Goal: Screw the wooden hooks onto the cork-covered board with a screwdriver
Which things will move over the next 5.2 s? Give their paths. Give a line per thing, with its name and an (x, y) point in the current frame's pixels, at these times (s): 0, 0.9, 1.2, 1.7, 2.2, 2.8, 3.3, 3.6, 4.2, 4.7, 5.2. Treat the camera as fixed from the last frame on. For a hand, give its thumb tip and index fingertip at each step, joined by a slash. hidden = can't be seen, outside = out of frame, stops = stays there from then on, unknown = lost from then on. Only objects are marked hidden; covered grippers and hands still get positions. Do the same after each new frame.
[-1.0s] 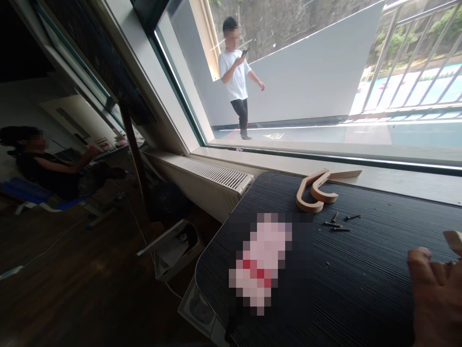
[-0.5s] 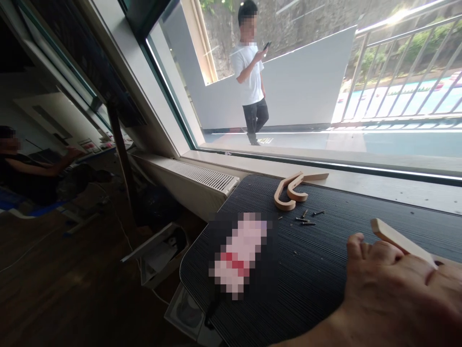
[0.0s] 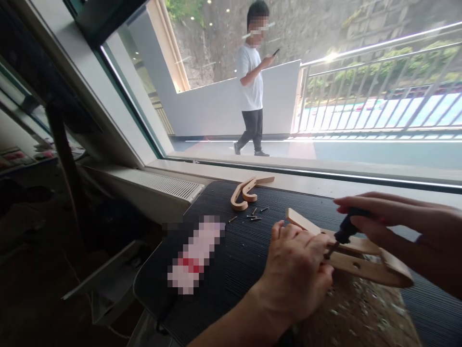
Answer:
black and red screwdriver: (346, 228) (351, 233) (350, 233) (352, 237) (357, 239) (360, 235) (363, 236) (362, 236) (363, 237) stops
left hand: (333, 266)/(334, 242) (338, 265)/(348, 242) (269, 251)/(270, 225) (259, 248)/(250, 219) (341, 242)/(338, 224) (330, 263)/(345, 235) (328, 261)/(348, 237) stops
right hand: (350, 218)/(333, 205) (355, 223)/(329, 209) (353, 225)/(330, 212) (357, 228)/(332, 213) (361, 229)/(336, 220) (370, 230)/(340, 218) (369, 227)/(339, 210) (363, 220)/(345, 220) (364, 221)/(348, 222) (367, 230)/(345, 221) (369, 232)/(341, 219)

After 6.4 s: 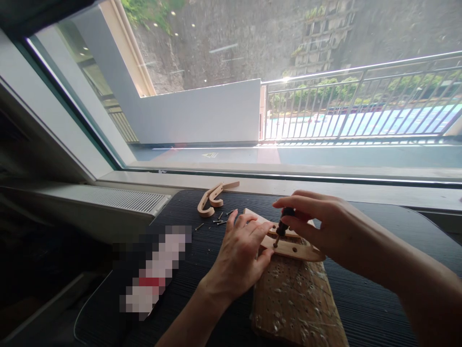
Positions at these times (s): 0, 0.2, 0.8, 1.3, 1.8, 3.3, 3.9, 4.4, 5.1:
left hand: (269, 247)/(277, 226) (269, 247)/(278, 226) (269, 247)/(277, 226) (269, 248)/(278, 227) (271, 248)/(279, 227) (271, 248)/(278, 230) (271, 249)/(279, 230) (271, 249)/(279, 231) (243, 244)/(242, 236)
right hand: (287, 216)/(272, 208) (283, 210)/(281, 209) (285, 209)/(278, 211) (286, 214)/(284, 215) (286, 217)/(275, 211) (283, 225)/(274, 226) (283, 225)/(270, 216) (273, 219)/(289, 223) (280, 220)/(279, 218)

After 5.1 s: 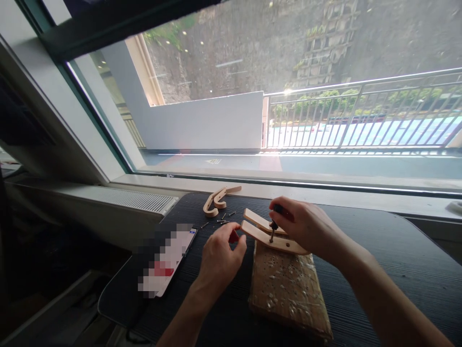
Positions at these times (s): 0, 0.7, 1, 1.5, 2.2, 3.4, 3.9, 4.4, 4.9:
black and red screwdriver: (275, 222) (300, 261) (309, 269) (305, 292) (344, 279) outside outside outside outside
cork-covered board: (287, 284) (296, 297) (299, 303) (293, 317) (277, 296) (262, 271) (261, 274) (260, 278) (260, 280)
curved wooden hook: (275, 241) (275, 241) (271, 253) (275, 261) (279, 262) (290, 270) (292, 275) (293, 282) (294, 285)
curved wooden hook: (266, 225) (266, 225) (270, 229) (277, 235) (288, 240) (305, 242) (307, 246) (308, 250) (308, 253)
left hand: (243, 234)/(243, 228) (305, 301)/(266, 259) outside/(266, 263) outside/(280, 283) (256, 341)/(241, 307) (246, 313)/(236, 265) (247, 321)/(238, 266) (253, 330)/(245, 276) (252, 341)/(247, 280)
right hand: (273, 213)/(273, 213) (300, 258)/(297, 252) (308, 277)/(307, 255) (305, 303)/(303, 277) (341, 283)/(334, 268) outside/(354, 327) outside outside outside/(349, 345)

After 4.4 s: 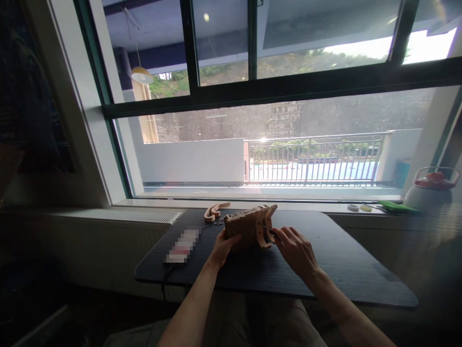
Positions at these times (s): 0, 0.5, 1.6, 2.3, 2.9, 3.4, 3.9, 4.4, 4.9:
black and red screwdriver: (275, 234) (277, 235) (273, 237) (273, 238) (274, 238) (273, 238) (273, 238) (273, 239) (281, 247)
left hand: (241, 236)/(237, 226) (241, 236)/(238, 226) (258, 232)/(261, 211) (260, 233)/(260, 209) (263, 233)/(259, 210) (264, 231)/(260, 209) (262, 232)/(259, 209) (260, 232)/(260, 210) (253, 229)/(259, 211)
right hand: (276, 236)/(271, 232) (276, 235)/(274, 233) (275, 238)/(270, 234) (275, 239)/(271, 235) (274, 239)/(270, 235) (272, 239)/(270, 236) (273, 239)/(270, 236) (272, 238)/(270, 236) (280, 247)/(276, 242)

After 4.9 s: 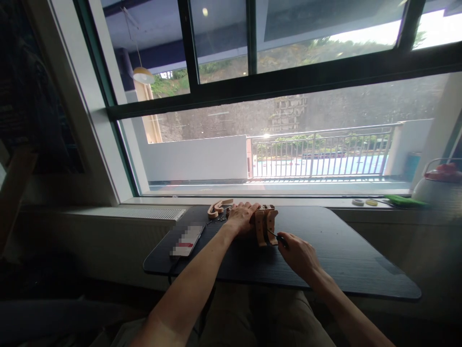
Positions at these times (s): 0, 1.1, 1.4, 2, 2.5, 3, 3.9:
black and red screwdriver: (282, 241) (272, 237) (272, 235) (272, 231) (273, 229) (272, 230) (266, 228)
left hand: (254, 224)/(260, 206) (256, 225)/(259, 205) (257, 223)/(259, 205) (254, 223)/(259, 206) (255, 218)/(255, 213) (253, 219)/(253, 214) (254, 231)/(258, 208)
right hand: (281, 241)/(276, 236) (272, 237)/(269, 235) (272, 236)/(270, 234) (272, 232)/(269, 231) (275, 231)/(269, 226) (273, 231)/(270, 230) (272, 234)/(266, 234)

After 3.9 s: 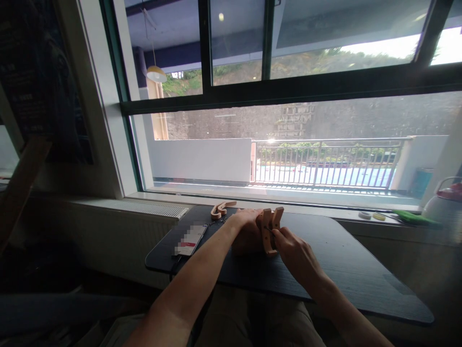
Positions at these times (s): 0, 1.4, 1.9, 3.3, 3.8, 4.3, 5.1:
right hand: (280, 240)/(274, 240) (278, 240)/(278, 239) (280, 240)/(281, 240) (286, 248)/(273, 243) (281, 241)/(280, 241) (281, 241)/(279, 245) (283, 244)/(282, 247)

